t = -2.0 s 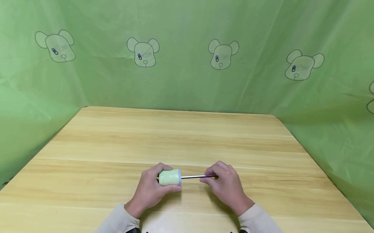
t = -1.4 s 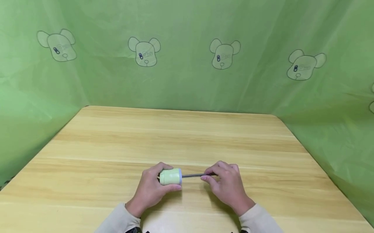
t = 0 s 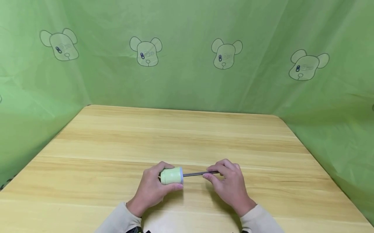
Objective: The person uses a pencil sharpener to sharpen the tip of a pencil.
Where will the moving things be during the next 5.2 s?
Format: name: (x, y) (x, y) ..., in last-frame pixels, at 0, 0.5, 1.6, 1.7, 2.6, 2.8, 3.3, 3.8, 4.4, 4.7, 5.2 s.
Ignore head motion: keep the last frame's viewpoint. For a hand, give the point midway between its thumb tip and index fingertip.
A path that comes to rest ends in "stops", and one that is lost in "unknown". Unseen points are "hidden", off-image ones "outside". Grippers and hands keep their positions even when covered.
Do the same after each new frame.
dark glossy pencil: (202, 173) (203, 175) (202, 177) (202, 178) (202, 178) (203, 183) (202, 175) (200, 183) (202, 177) (202, 177) (201, 181)
right hand: (214, 174) (215, 177) (214, 179) (214, 180) (214, 181) (215, 186) (214, 176) (212, 184) (212, 177) (211, 177) (210, 183)

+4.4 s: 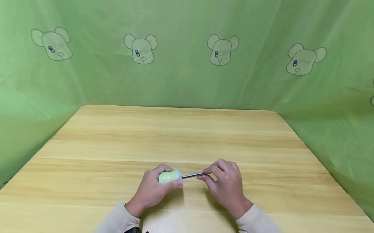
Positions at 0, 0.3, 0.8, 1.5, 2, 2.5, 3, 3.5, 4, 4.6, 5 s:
green pencil sharpener with blue rim: (170, 178) (170, 178) (171, 179) (174, 174) (173, 177) (174, 182) (172, 177) (171, 178) (174, 184) (171, 177) (170, 177)
dark glossy pencil: (200, 174) (200, 175) (199, 179) (203, 170) (202, 174) (202, 184) (201, 173) (200, 175) (201, 186) (200, 175) (199, 175)
left hand: (188, 177) (188, 178) (188, 180) (186, 172) (188, 175) (190, 183) (189, 177) (188, 177) (191, 185) (189, 177) (188, 178)
right hand: (209, 174) (208, 175) (207, 180) (212, 170) (209, 175) (208, 186) (209, 174) (209, 176) (209, 187) (210, 176) (210, 176)

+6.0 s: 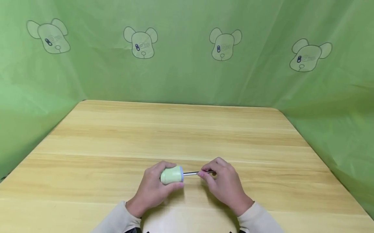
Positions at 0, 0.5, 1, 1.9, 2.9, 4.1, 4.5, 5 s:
right hand: (210, 172) (212, 171) (213, 175) (211, 171) (210, 179) (212, 172) (211, 173) (210, 177)

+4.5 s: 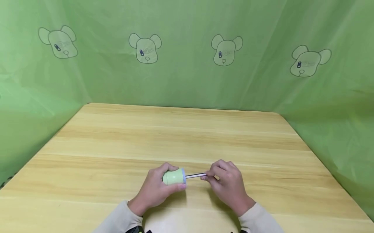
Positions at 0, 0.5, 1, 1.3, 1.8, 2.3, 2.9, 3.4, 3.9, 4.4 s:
dark glossy pencil: (203, 174) (202, 178) (202, 181) (202, 176) (201, 175) (202, 182) (201, 176) (202, 178) (201, 175) (204, 184)
right hand: (212, 176) (211, 180) (211, 181) (211, 175) (212, 177) (212, 183) (211, 177) (211, 181) (211, 175) (213, 185)

